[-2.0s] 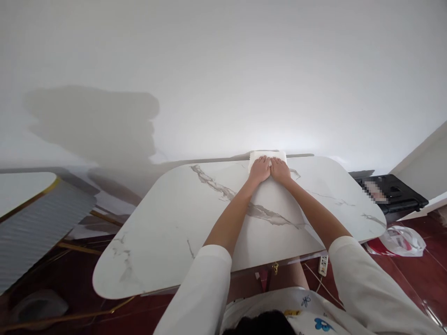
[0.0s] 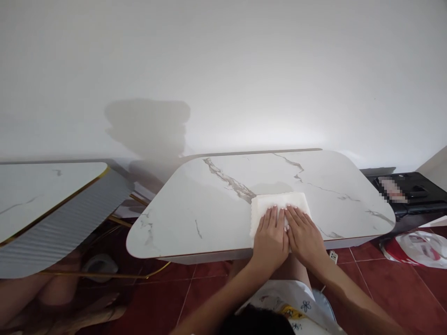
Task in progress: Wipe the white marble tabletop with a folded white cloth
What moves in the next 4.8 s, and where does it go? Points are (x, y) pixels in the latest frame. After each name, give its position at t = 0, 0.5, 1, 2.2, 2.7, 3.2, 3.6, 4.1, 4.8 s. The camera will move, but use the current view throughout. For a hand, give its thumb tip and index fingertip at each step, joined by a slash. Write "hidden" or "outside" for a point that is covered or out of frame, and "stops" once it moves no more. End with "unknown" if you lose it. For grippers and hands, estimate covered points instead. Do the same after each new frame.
folded white cloth: (281, 213) (280, 178) (275, 158) (282, 168) (282, 194) (292, 209) (304, 199) (295, 177) (285, 158)
left hand: (283, 229)/(284, 208) (281, 184)/(280, 173) (276, 161)/(276, 154) (282, 173)/(283, 164) (285, 204)/(284, 189) (299, 226)/(295, 205) (313, 212)/(309, 194) (301, 185)/(297, 173) (288, 162)/(288, 155)
right hand: (289, 227)/(281, 209) (285, 183)/(281, 174) (279, 161)/(277, 154) (286, 173)/(286, 165) (291, 204)/(287, 190) (304, 223)/(294, 205) (316, 210)/(307, 195) (303, 183)/(298, 173) (292, 161)/(289, 155)

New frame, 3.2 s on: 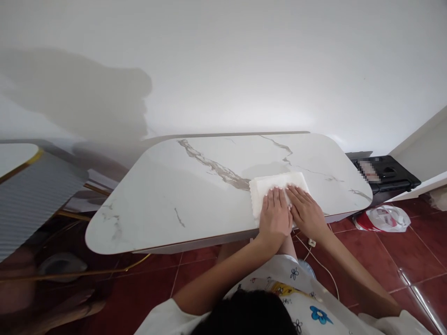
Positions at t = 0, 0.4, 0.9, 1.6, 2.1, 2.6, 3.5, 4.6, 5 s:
folded white cloth: (281, 193) (293, 183) (284, 161) (272, 142) (275, 138) (279, 137) (282, 152) (303, 189) (298, 168)
left hand: (288, 208)/(284, 189) (301, 195)/(297, 178) (290, 169)/(286, 157) (276, 146)/(275, 138) (279, 142)/(276, 134) (282, 142)/(281, 134) (286, 158)/(283, 148) (311, 200)/(306, 183) (306, 176)/(300, 162)
right hand: (292, 205)/(283, 189) (303, 192)/(296, 178) (292, 167)/(287, 157) (280, 145)/(276, 138) (282, 140)/(278, 134) (285, 141)/(282, 134) (289, 156)/(285, 148) (313, 198)/(305, 183) (307, 174)/(301, 163)

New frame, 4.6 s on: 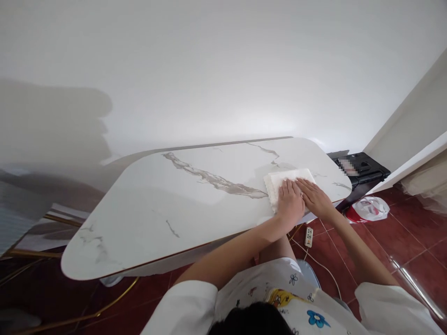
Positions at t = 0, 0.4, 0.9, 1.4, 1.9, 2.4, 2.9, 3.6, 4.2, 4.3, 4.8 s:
folded white cloth: (291, 187) (285, 169) (275, 153) (272, 147) (276, 145) (279, 153) (287, 180) (294, 190) (292, 172) (289, 168) (279, 152)
left hand: (300, 196)/(293, 181) (293, 175)/(286, 164) (281, 158)/(276, 150) (278, 150)/(274, 144) (280, 148)/(278, 142) (287, 157)/(282, 150) (299, 187)/(290, 175) (309, 199)/(300, 183) (302, 179)/(294, 166) (299, 174)/(291, 163) (287, 157)/(282, 149)
right hand: (301, 194)/(292, 181) (294, 173)/(287, 164) (282, 156)/(277, 150) (279, 149)/(275, 143) (283, 147)/(280, 141) (287, 156)/(282, 150) (299, 185)/(290, 175) (309, 196)/(298, 184) (302, 176)/(293, 167) (299, 171)/(291, 163) (287, 155)/(282, 150)

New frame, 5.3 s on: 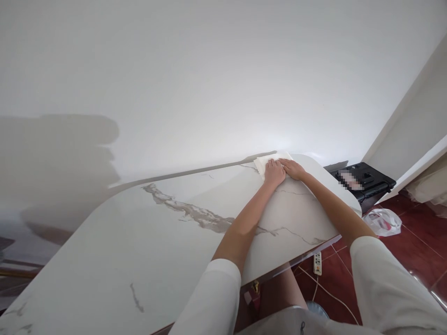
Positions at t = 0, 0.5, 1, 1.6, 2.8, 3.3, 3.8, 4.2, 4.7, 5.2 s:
folded white cloth: (274, 164) (277, 161) (285, 167) (299, 188) (315, 200) (299, 181) (287, 166) (284, 163) (285, 161) (293, 173)
left hand: (282, 168)/(277, 162) (285, 164)/(279, 159) (293, 170)/(287, 163) (310, 193)/(300, 181) (332, 210)/(320, 192) (309, 184)/(302, 174) (295, 169)/(290, 163) (293, 164)/(287, 160) (293, 164)/(289, 160) (304, 177)/(297, 169)
right hand: (283, 166)/(277, 161) (285, 163)/(280, 159) (294, 168)/(288, 163) (310, 190)/(301, 182) (330, 205)/(319, 193) (309, 182)/(302, 174) (296, 167)/(291, 162) (294, 163)/(287, 159) (295, 163)/(289, 159) (303, 174)/(297, 169)

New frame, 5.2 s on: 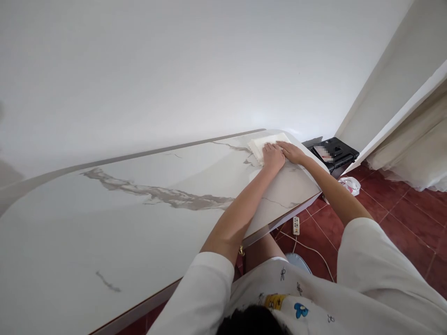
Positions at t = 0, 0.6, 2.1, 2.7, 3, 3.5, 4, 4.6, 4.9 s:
folded white cloth: (270, 148) (287, 173) (268, 145) (262, 138) (264, 136) (267, 140) (278, 149) (294, 165) (297, 172)
left hand: (281, 151)/(273, 144) (301, 178)/(290, 168) (277, 148)/(270, 142) (272, 139)/(266, 134) (274, 137)/(268, 133) (278, 141)/(272, 136) (289, 152)/(281, 145) (306, 171)/(296, 159) (312, 178)/(301, 166)
right hand: (280, 149)/(273, 144) (301, 175)/(291, 167) (277, 146)/(271, 142) (273, 137)/(266, 134) (275, 136)/(269, 132) (279, 138)/(273, 135) (289, 149)/(281, 144) (305, 165)/(296, 159) (312, 172)/(302, 166)

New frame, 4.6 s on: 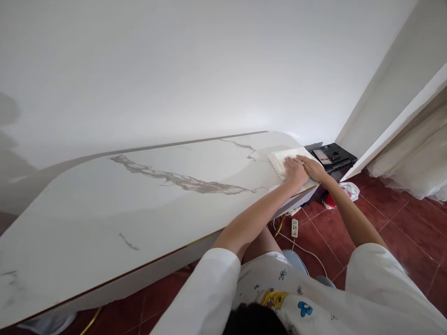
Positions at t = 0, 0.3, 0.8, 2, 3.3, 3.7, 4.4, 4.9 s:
folded white cloth: (291, 163) (294, 169) (300, 168) (267, 142) (280, 142) (294, 151) (287, 175) (195, 208)
left hand: (302, 168)/(294, 158) (307, 174)/(297, 163) (313, 173)/(303, 162) (277, 142)/(272, 137) (290, 143)/(284, 138) (304, 154)/(297, 147) (297, 183)/(291, 171) (200, 221)/(200, 203)
right hand: (302, 163)/(294, 158) (307, 169)/(299, 163) (312, 167)/(303, 162) (278, 140)/(273, 137) (291, 142)/(285, 138) (304, 152)/(298, 148) (299, 179)/(292, 170) (207, 213)/(199, 197)

